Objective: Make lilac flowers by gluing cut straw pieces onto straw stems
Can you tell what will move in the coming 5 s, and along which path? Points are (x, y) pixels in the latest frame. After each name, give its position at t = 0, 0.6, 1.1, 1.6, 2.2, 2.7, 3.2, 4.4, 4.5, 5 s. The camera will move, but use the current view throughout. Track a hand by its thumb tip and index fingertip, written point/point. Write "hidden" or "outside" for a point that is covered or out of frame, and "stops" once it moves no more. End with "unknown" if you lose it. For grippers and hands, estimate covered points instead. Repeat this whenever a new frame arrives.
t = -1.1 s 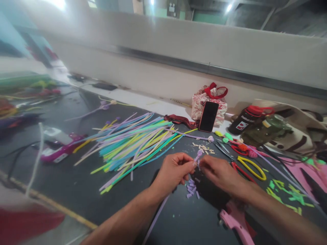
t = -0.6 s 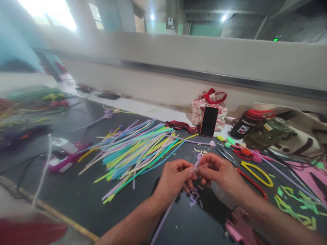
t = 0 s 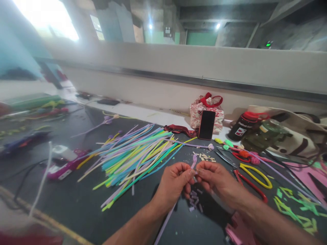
long lilac stem with flower head: (173, 207) (173, 207) (174, 204) (170, 208) (171, 207) (171, 206) (172, 205) (174, 203) (174, 203) (169, 213)
short lilac straw piece: (196, 173) (195, 171) (207, 171) (205, 174) (205, 173) (203, 171) (202, 171) hidden hidden hidden
left hand: (196, 170)/(192, 176) (195, 169)/(191, 173) (197, 174)/(194, 180) (198, 180)/(196, 186) (195, 181)/(197, 187) (194, 180)/(197, 187) (195, 181)/(195, 186) (197, 174)/(195, 181) (197, 175)/(196, 183) (200, 180)/(194, 186)
right hand: (197, 172)/(199, 178) (198, 170)/(198, 174) (211, 169)/(214, 174) (211, 173)/(211, 178) (208, 171)/(208, 176) (208, 170)/(207, 175) (208, 172)/(206, 175) (215, 167)/(209, 164) (215, 168)/(208, 164) (209, 174)/(202, 171)

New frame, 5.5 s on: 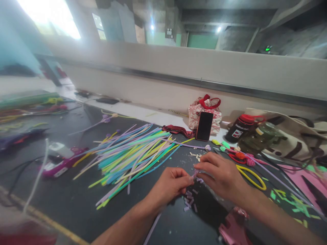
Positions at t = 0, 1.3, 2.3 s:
long lilac stem with flower head: (163, 210) (173, 202) (172, 199)
left hand: (195, 180)/(190, 186) (190, 176)/(191, 181) (188, 170)/(188, 178)
right hand: (201, 173)/(196, 169) (199, 170)/(199, 165) (201, 182)/(198, 186)

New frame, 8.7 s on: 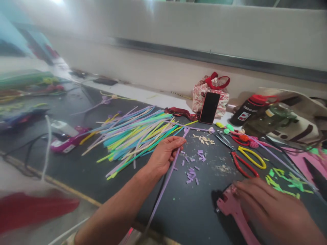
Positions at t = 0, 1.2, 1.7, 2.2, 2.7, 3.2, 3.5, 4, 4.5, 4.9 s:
long lilac stem with flower head: (170, 175) (180, 174) (180, 171) (180, 170) (179, 171) (177, 175) (175, 178) (173, 181) stops
short lilac straw piece: hidden (192, 146) (189, 144) (189, 144) (193, 148) (200, 151) (206, 150) (203, 150) stops
left hand: (185, 140)/(183, 143) (191, 145)/(189, 150) (189, 142)/(185, 151) (189, 142)/(185, 151) (194, 147)/(188, 154) (197, 149)/(191, 156) (201, 152)/(196, 159) (200, 154)/(197, 160) (199, 157)/(198, 162) (199, 157)/(198, 162)

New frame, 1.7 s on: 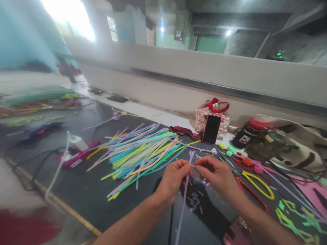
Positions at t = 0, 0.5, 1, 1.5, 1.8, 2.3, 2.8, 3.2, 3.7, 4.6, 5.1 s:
long lilac stem with flower head: (185, 195) (186, 194) (185, 196) (182, 200) (180, 204) (179, 206) (177, 209) (176, 208) (180, 202) (186, 201) (185, 202)
short lilac straw piece: (194, 166) (194, 167) (198, 170) (205, 175) (210, 174) (208, 174) (208, 173) (207, 173) hidden hidden hidden
left hand: (194, 165)/(190, 174) (195, 165)/(190, 174) (199, 170)/(193, 177) (202, 173)/(196, 179) (206, 176)/(201, 184) (206, 178)/(203, 185) (204, 181)/(203, 187) (204, 181)/(203, 187) (202, 177)/(201, 183) (207, 187)/(205, 194) (206, 187)/(205, 193)
right hand: (197, 168)/(196, 169) (195, 167)/(196, 173) (202, 171)/(203, 177) (208, 173)/(209, 180) (215, 171)/(215, 177) (214, 173)/(211, 177) (213, 171)/(211, 176) (213, 172)/(210, 174) (222, 165)/(215, 163) (212, 190)/(208, 180) (212, 183)/(209, 184)

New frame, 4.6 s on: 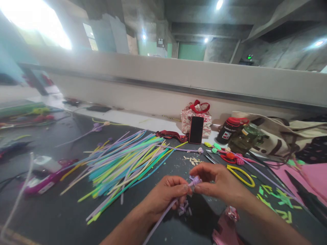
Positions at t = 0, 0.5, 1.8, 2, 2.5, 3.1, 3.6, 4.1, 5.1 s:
long lilac stem with flower head: (171, 206) (170, 207) (166, 210) (165, 212) (163, 213) (165, 212) (165, 204) stops
left hand: (190, 187)/(189, 195) (190, 187)/(189, 194) (188, 183)/(189, 190) (189, 184)/(190, 191) (189, 184)/(187, 192) (189, 183)/(187, 191) (183, 179)/(184, 185) (184, 182)/(184, 189) (185, 182)/(185, 188)
right hand: (194, 190)/(191, 181) (194, 183)/(192, 184) (195, 173)/(191, 174) (200, 174)/(195, 172) (197, 179)/(192, 180) (196, 182)/(190, 176) (208, 169)/(211, 175) (196, 175)/(193, 175) (193, 174)/(191, 176)

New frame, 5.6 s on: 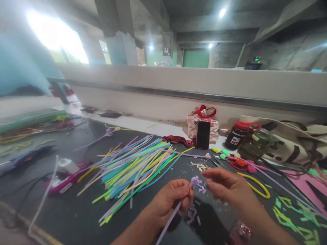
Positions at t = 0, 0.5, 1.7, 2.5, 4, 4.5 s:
long lilac stem with flower head: (175, 211) (176, 216) (170, 215) (166, 225) (170, 217) (172, 214)
left hand: (190, 189)/(190, 197) (194, 196)/(193, 205) (193, 188)/(192, 191) (190, 193)/(194, 198) (198, 192)/(193, 197) (197, 190)/(192, 195)
right hand: (207, 185)/(203, 178) (198, 201)/(193, 192) (203, 190)/(198, 183) (203, 186)/(199, 188) (204, 193)/(198, 179) (203, 192)/(198, 185)

